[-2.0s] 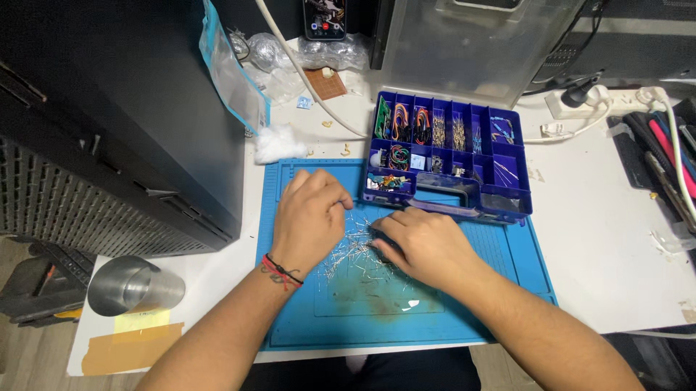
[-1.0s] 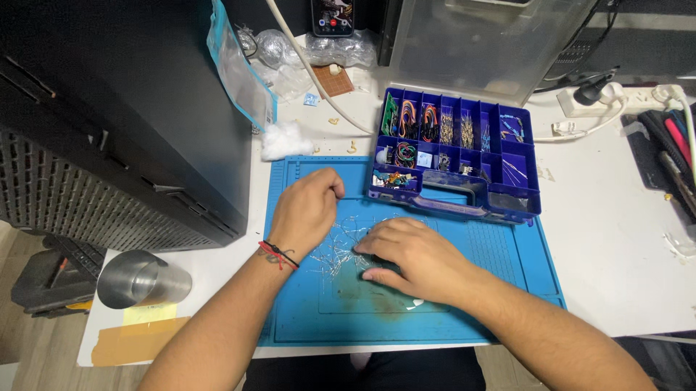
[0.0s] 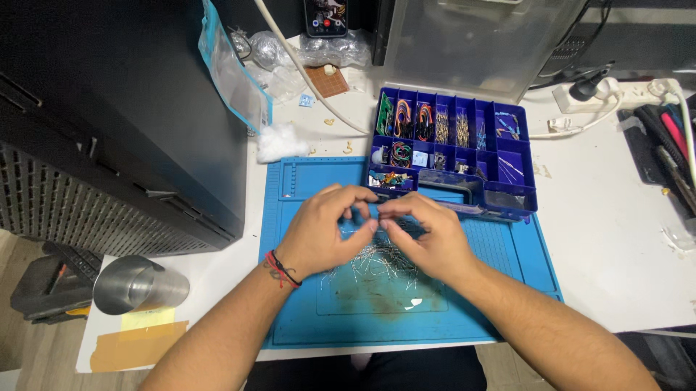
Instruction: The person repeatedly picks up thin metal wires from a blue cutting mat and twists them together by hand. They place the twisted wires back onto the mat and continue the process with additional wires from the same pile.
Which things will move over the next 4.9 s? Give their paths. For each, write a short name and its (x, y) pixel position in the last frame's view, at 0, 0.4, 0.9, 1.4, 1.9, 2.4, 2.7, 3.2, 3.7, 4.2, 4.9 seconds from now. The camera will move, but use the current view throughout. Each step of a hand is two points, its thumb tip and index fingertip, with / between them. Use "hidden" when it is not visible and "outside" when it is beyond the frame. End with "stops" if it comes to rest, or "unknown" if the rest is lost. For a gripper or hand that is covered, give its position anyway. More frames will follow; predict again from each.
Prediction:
left hand: (372, 223)/(374, 204) (379, 214)/(383, 210) (376, 216)/(378, 214) (381, 215)/(384, 212) (381, 215)/(387, 212) (378, 213)/(384, 209) (379, 215)/(383, 213) (374, 210)/(378, 210) (384, 220)/(385, 213) stops
right hand: (385, 222)/(379, 212) (390, 215)/(391, 206) (396, 214)/(399, 196) (390, 222)/(392, 207) (390, 216)/(390, 215) (388, 216)/(391, 212) (389, 216)/(390, 215) (389, 215)/(392, 216) (384, 222)/(385, 223) (391, 219)/(392, 208) (392, 212)/(390, 213)

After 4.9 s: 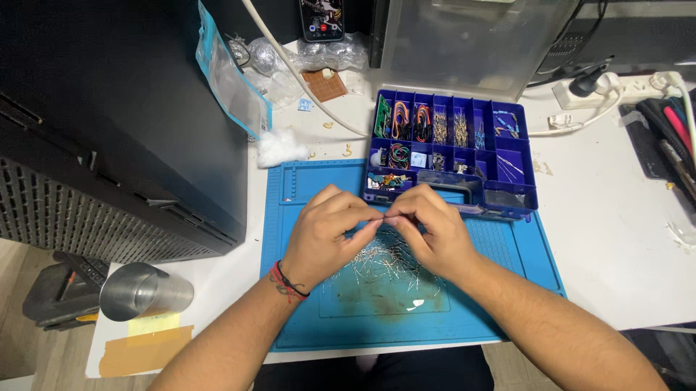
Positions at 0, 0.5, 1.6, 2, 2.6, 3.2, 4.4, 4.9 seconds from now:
thin silver wire: (384, 218) (385, 213) (383, 218) (386, 215) (500, 131) hidden hidden hidden
left hand: (376, 220)/(382, 217) (372, 214)/(378, 209) (378, 222)/(380, 219) (376, 216)/(380, 210) (373, 213)/(376, 203) (375, 256)/(379, 233) (380, 229)/(377, 228) (378, 220)/(382, 218)
right hand: (390, 214)/(388, 215) (396, 209)/(395, 213) (388, 215)/(387, 217) (394, 212)/(396, 213) (496, 133)/(503, 131) (461, 154)/(487, 163) (392, 226)/(395, 224) (394, 221)/(395, 219)

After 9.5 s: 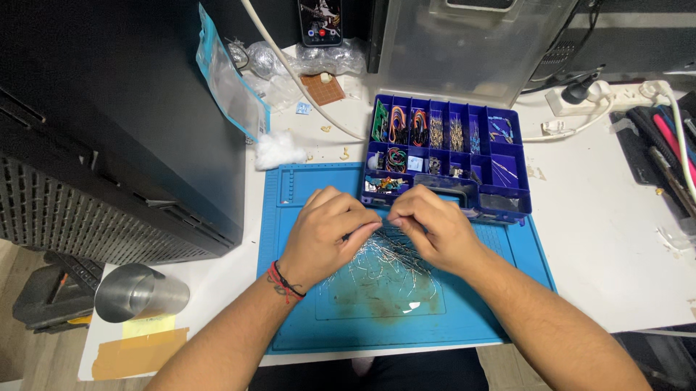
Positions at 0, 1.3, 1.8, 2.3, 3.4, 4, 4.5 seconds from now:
thin silver wire: (386, 220) (387, 220) (378, 215) (378, 226) (473, 150) hidden hidden
left hand: (375, 222)/(379, 219) (378, 225)/(383, 222) (376, 220)/(379, 215) (375, 216)/(377, 209) (360, 204)/(368, 196) (349, 195)/(358, 190) (331, 177)/(344, 185)
right hand: (392, 214)/(389, 219) (396, 210)/(393, 217) (385, 234)/(387, 199) (379, 230)/(391, 228) (475, 147)/(484, 153) (434, 170)/(429, 158) (368, 248)/(363, 221)

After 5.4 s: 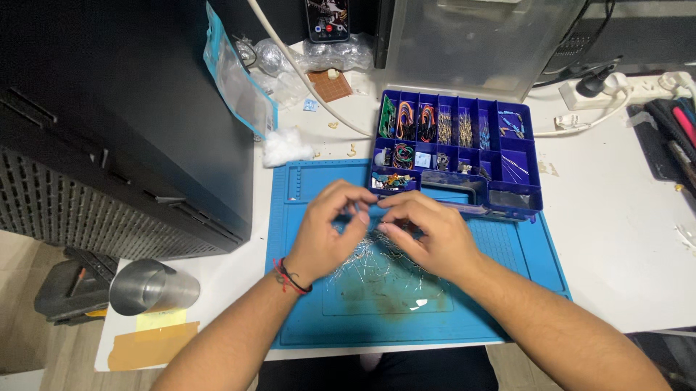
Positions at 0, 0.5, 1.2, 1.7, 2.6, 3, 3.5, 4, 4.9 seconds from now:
thin silver wire: (375, 215) (387, 216) (391, 219) (390, 217) (390, 215) (389, 216) (386, 220) (381, 222) (389, 224)
left hand: (368, 211)/(374, 200) (380, 215)/(384, 211) (383, 217)/(391, 216) (384, 220)/(388, 218) (383, 216)/(388, 214) (380, 214)/(388, 211) (382, 216)/(387, 216) (381, 220)/(386, 219) (386, 224)/(388, 222)
right hand: (382, 229)/(383, 224) (391, 219)/(392, 213) (395, 220)/(396, 221) (395, 216)/(395, 217) (392, 213)/(393, 215) (392, 215)/(394, 214) (390, 221)/(392, 219) (389, 225)/(395, 226) (395, 221)/(397, 223)

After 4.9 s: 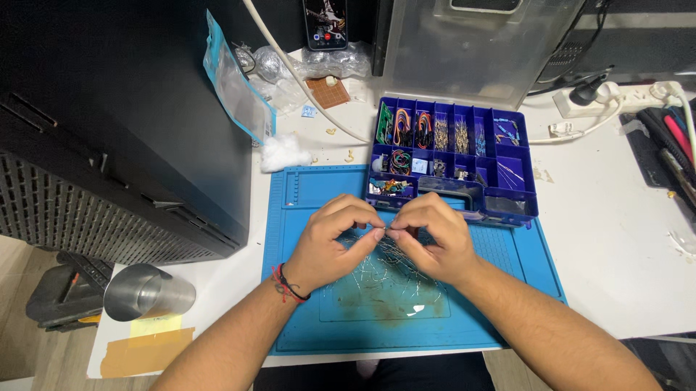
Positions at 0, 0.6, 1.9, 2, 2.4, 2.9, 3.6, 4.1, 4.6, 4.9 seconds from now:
thin silver wire: (385, 228) (383, 228) (385, 223) (385, 224) (385, 223) (390, 214) (382, 230) (382, 224) hidden hidden
left hand: (382, 228)/(384, 226) (384, 231)/(381, 232) (381, 227)/(382, 225) (381, 226)/(383, 225) (380, 225)/(382, 224) (377, 224)/(379, 222) (380, 231)/(383, 225) (379, 228)/(380, 223) (369, 209)/(377, 208) (365, 205)/(372, 208)
right hand: (391, 225)/(393, 227) (389, 224)/(385, 227) (389, 221)/(387, 221) (388, 220)/(387, 223) (388, 220)/(387, 222) (405, 212)/(401, 210) (378, 244)/(380, 199) (378, 243)/(377, 203) (420, 192)/(432, 147) (452, 152)/(463, 106)

